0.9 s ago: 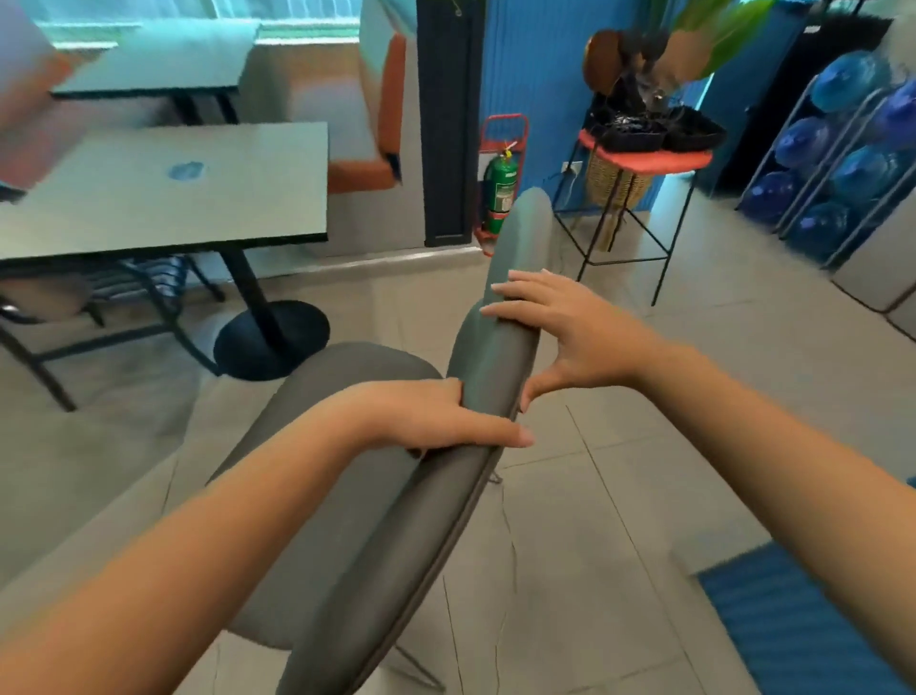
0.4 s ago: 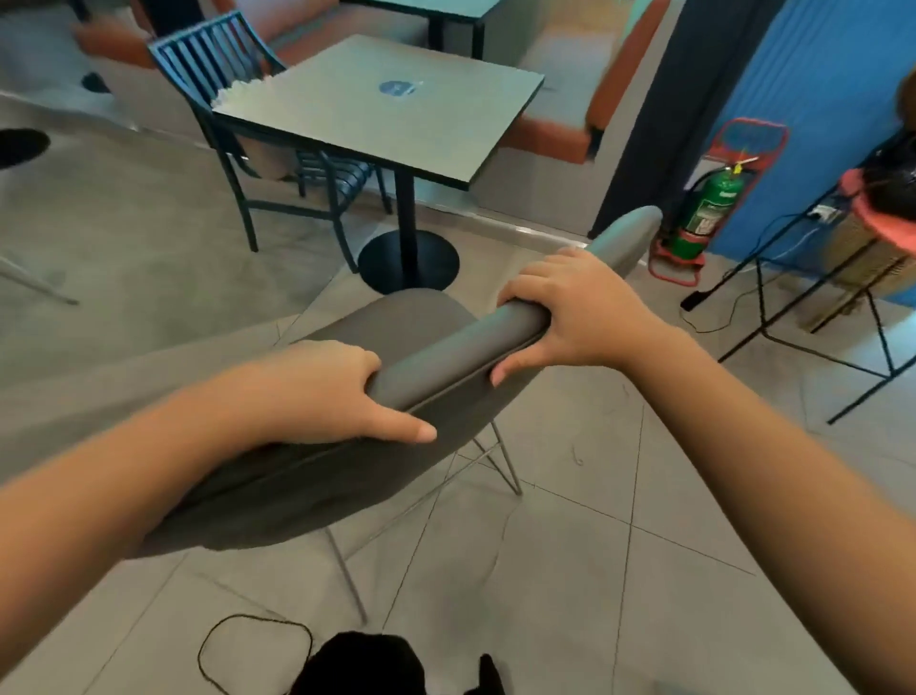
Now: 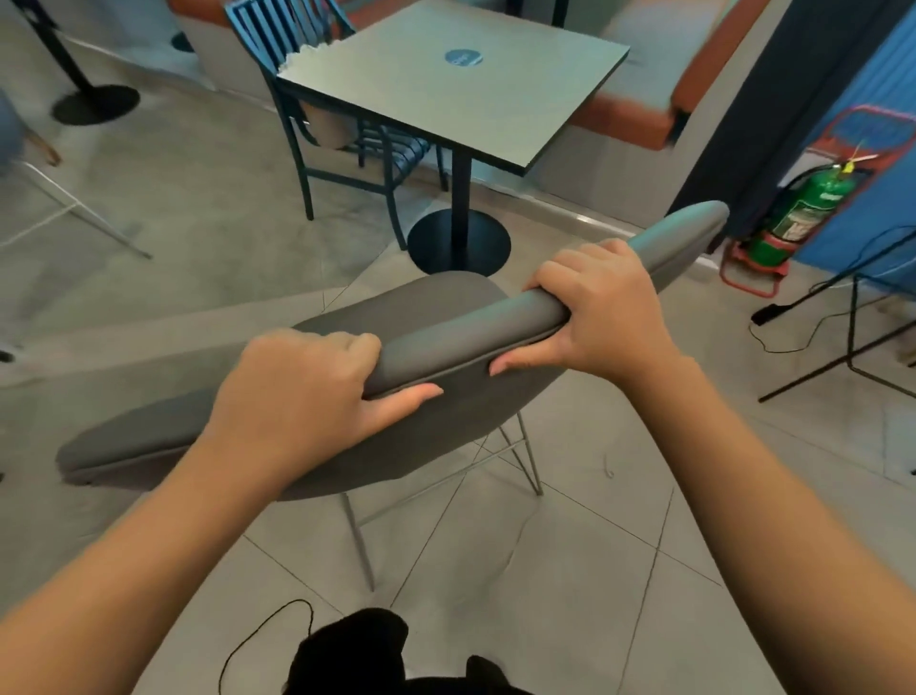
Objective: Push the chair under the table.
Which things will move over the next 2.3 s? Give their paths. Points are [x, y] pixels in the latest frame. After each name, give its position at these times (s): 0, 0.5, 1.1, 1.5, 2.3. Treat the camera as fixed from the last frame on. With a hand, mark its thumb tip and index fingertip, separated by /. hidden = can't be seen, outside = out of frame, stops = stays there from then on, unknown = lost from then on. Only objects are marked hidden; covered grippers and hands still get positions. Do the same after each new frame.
gray upholstered chair: [429, 394] [307, 267] [260, 146] [260, 102] [234, 62]
left hand: [428, 378]/[333, 385] [265, 235]/[219, 222] [225, 112]/[210, 96] [223, 64]/[214, 50] [215, 29]/[217, 20]
right hand: [487, 357]/[539, 298] [325, 234]/[406, 218] [263, 115]/[331, 119] [250, 72]/[313, 83] [247, 41]/[297, 53]

